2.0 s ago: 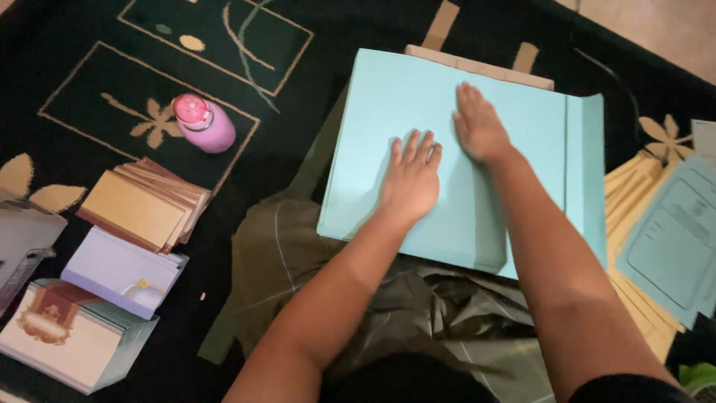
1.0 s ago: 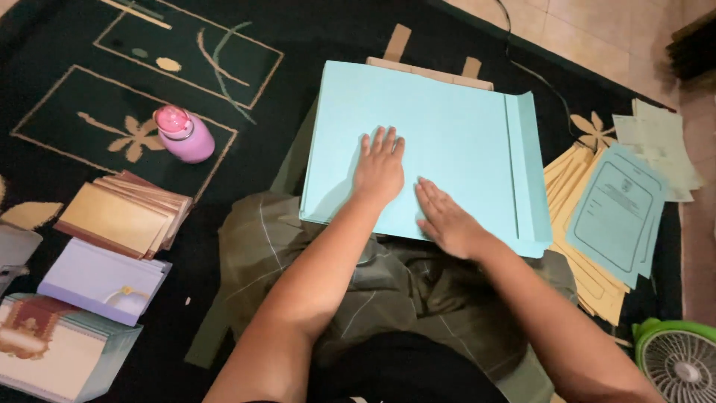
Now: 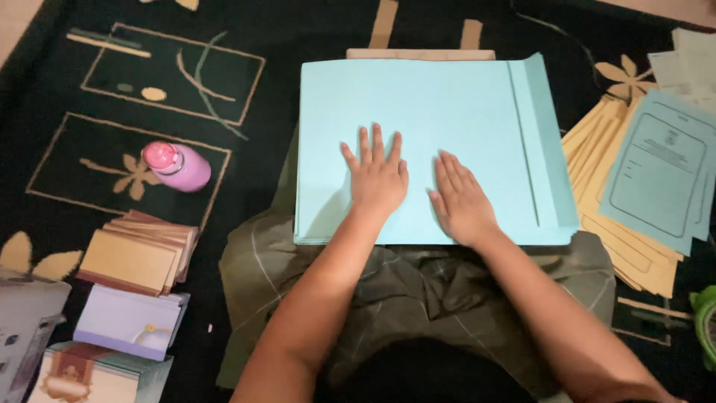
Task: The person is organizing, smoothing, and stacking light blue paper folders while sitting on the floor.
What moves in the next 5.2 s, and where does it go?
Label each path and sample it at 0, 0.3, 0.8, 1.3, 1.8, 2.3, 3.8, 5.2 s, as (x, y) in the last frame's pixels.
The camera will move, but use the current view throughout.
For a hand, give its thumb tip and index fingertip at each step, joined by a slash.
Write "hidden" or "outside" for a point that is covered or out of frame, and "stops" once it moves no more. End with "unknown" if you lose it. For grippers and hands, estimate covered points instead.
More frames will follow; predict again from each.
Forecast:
light blue paper folder: (427, 151) (427, 151) (419, 155) (413, 155) (420, 151) (417, 160) (405, 162) (405, 162)
left hand: (402, 165)/(397, 137) (440, 192)/(436, 165) (441, 184)/(436, 157) (438, 181)/(426, 152) (438, 180)/(423, 150) (432, 178)/(417, 145) (433, 111)/(421, 89) (536, 202)/(530, 166)
right hand: (430, 193)/(438, 161) (473, 195)/(491, 172) (508, 162)/(526, 148) (507, 142)/(521, 127) (503, 168)/(529, 147) (487, 85)/(507, 70) (479, 182)/(494, 159) (565, 217)/(600, 207)

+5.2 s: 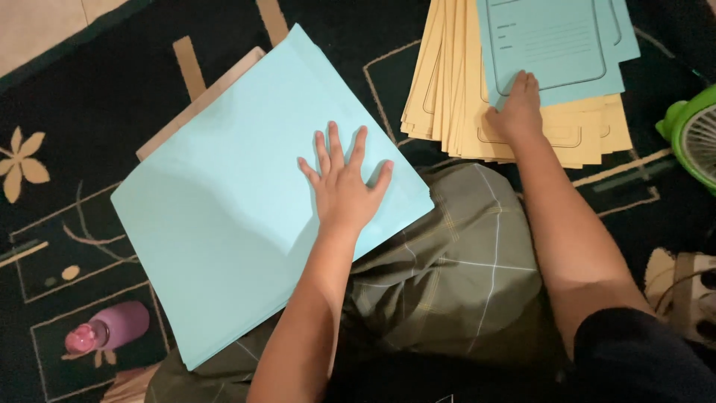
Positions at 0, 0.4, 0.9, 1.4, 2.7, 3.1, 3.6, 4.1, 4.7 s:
light blue paper folder: (546, 47) (546, 47) (545, 52) (547, 52) (130, 268) (200, 246) (236, 214) (243, 211) (245, 207)
left hand: (388, 166)/(361, 130) (387, 167)/(360, 131) (386, 166)/(356, 129) (385, 166)/(355, 129) (224, 233)/(249, 221) (259, 244)/(265, 218) (239, 235)/(225, 219) (282, 246)/(263, 211) (288, 247)/(269, 209)
right hand: (492, 109)/(524, 73) (498, 113)/(514, 76) (488, 99)/(519, 61) (521, 98)/(533, 51) (275, 250)/(243, 242) (325, 226)/(331, 190) (398, 172)/(403, 144) (388, 179)/(392, 149) (390, 179)/(394, 150)

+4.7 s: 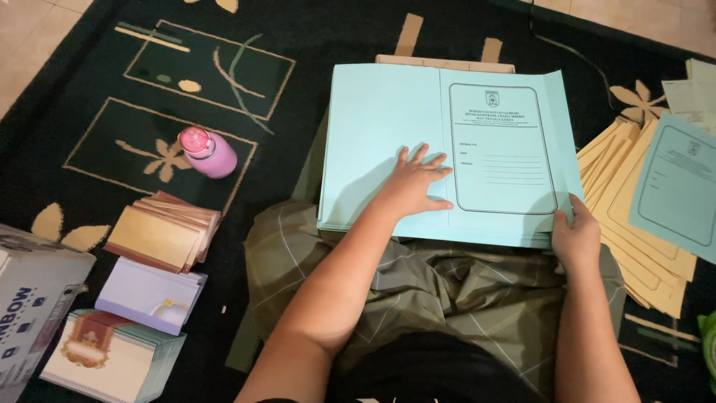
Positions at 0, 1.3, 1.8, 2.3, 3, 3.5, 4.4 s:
light blue paper folder: (507, 154) (514, 148) (451, 151) (456, 156) (451, 154) (449, 158) (435, 165)
left hand: (449, 208)/(448, 172) (448, 215)/(453, 166) (463, 168)/(465, 125) (448, 178)/(439, 149) (453, 178)/(443, 146) (452, 179)/(443, 148) (457, 187)/(443, 149)
right hand: (562, 215)/(573, 200) (493, 168)/(463, 167) (432, 193)/(437, 171) (469, 182)/(487, 158) (508, 138)/(539, 123) (513, 147)/(545, 132) (508, 92)/(533, 85)

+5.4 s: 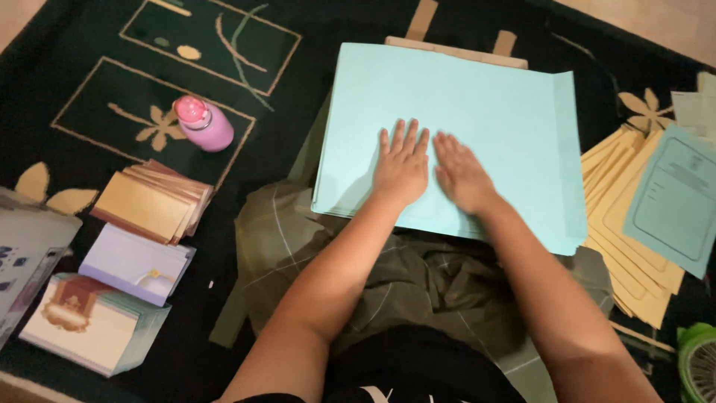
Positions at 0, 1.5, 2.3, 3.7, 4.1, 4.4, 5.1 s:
light blue paper folder: (675, 199) (675, 199) (675, 199) (675, 199) (647, 233) (672, 235) (603, 119)
left hand: (424, 158)/(425, 132) (424, 155)/(415, 123) (422, 160)/(418, 125) (583, 241)/(589, 218) (591, 237)/(600, 213) (586, 234)/(592, 209) (463, 154)/(473, 148)
right hand: (438, 168)/(436, 138) (443, 92)/(451, 67) (439, 117)/(454, 90) (648, 286)/(647, 275) (675, 278)/(665, 289) outside (619, 224)/(639, 210)

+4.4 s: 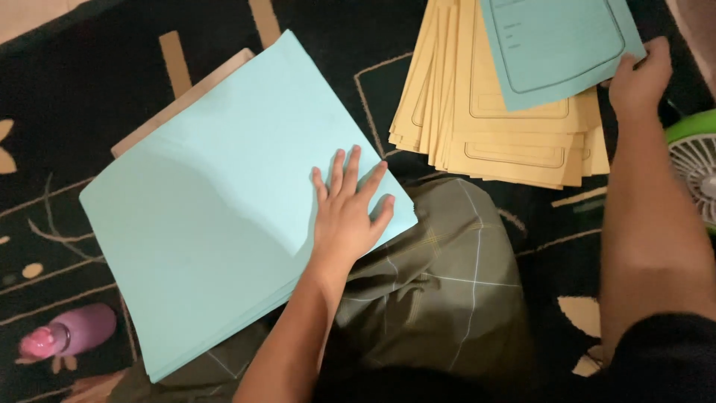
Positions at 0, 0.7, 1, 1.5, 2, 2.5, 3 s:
light blue paper folder: (559, 47) (294, 81) (279, 144) (280, 163) (281, 160) (285, 165) (276, 165)
left hand: (390, 200)/(380, 166) (154, 282)/(159, 266) (190, 282)/(178, 261) (236, 278)/(215, 243) stops
right hand: (632, 52)/(638, 48) (371, 204)/(375, 176) (353, 223)/(357, 191) (368, 218)/(368, 187) (369, 219)/(370, 188) (363, 220)/(367, 188) (350, 197)/(341, 192)

